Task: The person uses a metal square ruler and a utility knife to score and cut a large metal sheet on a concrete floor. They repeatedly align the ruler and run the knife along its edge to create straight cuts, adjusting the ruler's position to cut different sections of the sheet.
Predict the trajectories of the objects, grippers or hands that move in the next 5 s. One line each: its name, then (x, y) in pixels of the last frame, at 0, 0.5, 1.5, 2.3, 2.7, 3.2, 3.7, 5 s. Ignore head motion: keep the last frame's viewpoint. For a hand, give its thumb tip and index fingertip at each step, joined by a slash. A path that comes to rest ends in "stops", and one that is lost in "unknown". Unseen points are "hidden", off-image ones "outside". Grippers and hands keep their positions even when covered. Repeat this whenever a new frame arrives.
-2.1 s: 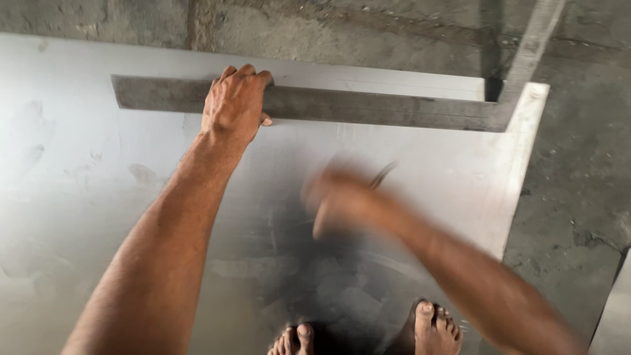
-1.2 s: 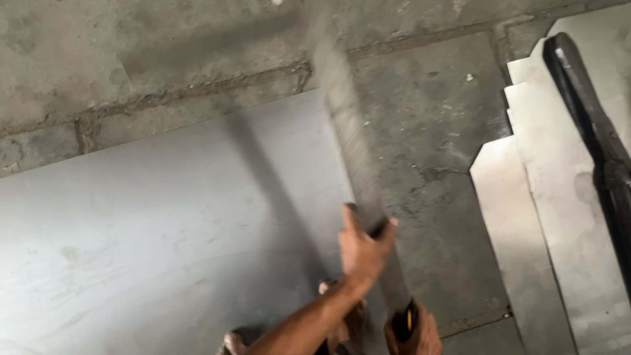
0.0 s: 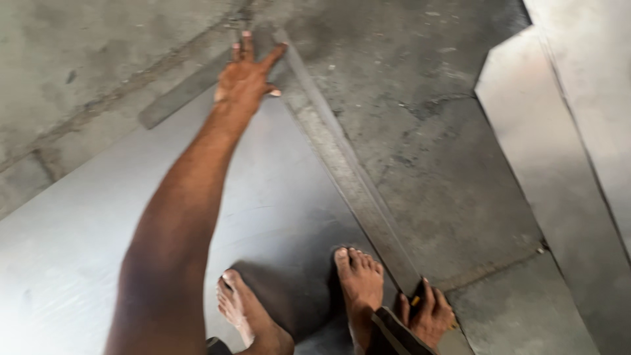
L-shaped metal square ruler: (320, 143) (320, 135) (324, 139) (321, 127) (325, 132) (317, 126) (321, 130) (310, 134)
yellow and black utility knife: (417, 300) (418, 301) (416, 300) (313, 59) (306, 70) (395, 226) (296, 51) (409, 288)
left hand: (277, 95)/(283, 43) (279, 87)/(286, 38) (277, 90)/(285, 36) (298, 107)/(271, 33) (297, 103)/(271, 28) (291, 104)/(266, 31) (294, 106)/(268, 31) (271, 100)/(277, 43)
right hand: (402, 295)/(426, 282) (404, 296)/(428, 282) (402, 298)/(427, 283) (325, 70)/(322, 61) (327, 88)/(322, 82) (413, 250)/(406, 228) (315, 66)/(308, 56) (396, 294)/(418, 278)

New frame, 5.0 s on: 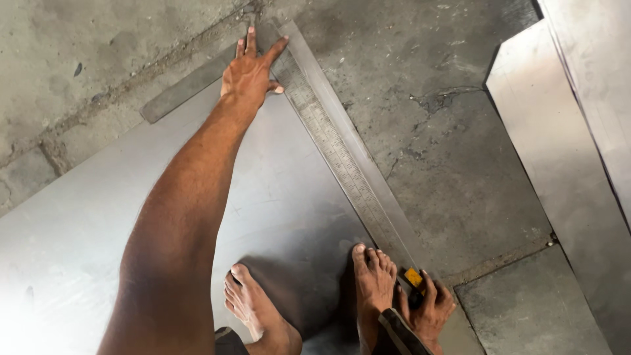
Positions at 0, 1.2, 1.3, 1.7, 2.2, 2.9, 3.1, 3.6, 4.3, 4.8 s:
L-shaped metal square ruler: (317, 128) (323, 132) (322, 134) (321, 126) (321, 126) (325, 127) (317, 121) (317, 128) (306, 132) (308, 137)
yellow and black utility knife: (416, 283) (412, 285) (413, 284) (415, 286) (407, 202) (330, 95) (411, 229) (432, 275) (408, 288) (403, 295)
left hand: (278, 94)/(285, 37) (276, 85)/(280, 35) (276, 85)/(282, 33) (280, 88)/(287, 31) (282, 87)/(292, 33) (283, 94)/(269, 32) (280, 95)/(266, 55) (273, 97)/(259, 61) (267, 93)/(272, 35) (270, 98)/(275, 44)
right hand: (403, 289)/(425, 272) (401, 289)/(425, 272) (402, 288)/(424, 271) (403, 290)/(426, 274) (411, 226)/(413, 200) (345, 107)/(332, 91) (406, 225)/(388, 197) (441, 283)/(426, 258) (396, 298)/(419, 282) (394, 302)/(417, 285)

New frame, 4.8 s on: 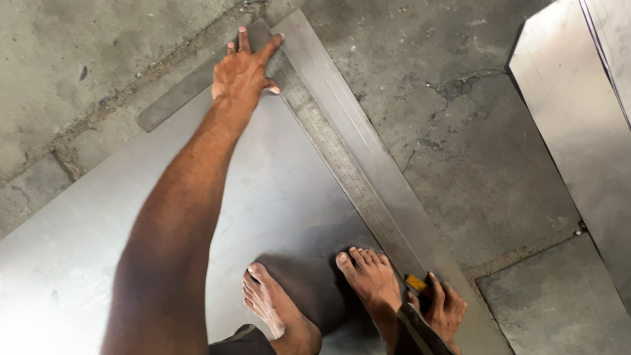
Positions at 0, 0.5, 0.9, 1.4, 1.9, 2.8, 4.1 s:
yellow and black utility knife: (420, 287) (423, 294) (420, 288) (422, 292) (426, 295) (363, 156) (427, 253)
left hand: (277, 92)/(280, 35) (279, 91)/(283, 33) (270, 82)/(271, 33) (274, 89)/(275, 28) (279, 90)/(281, 30) (283, 94)/(259, 24) (279, 92)/(254, 30)
right hand: (410, 294)/(434, 277) (412, 294)/(435, 277) (411, 292)/(433, 273) (412, 292)/(436, 275) (413, 294)/(436, 277) (369, 167)/(358, 142) (428, 252)/(417, 229)

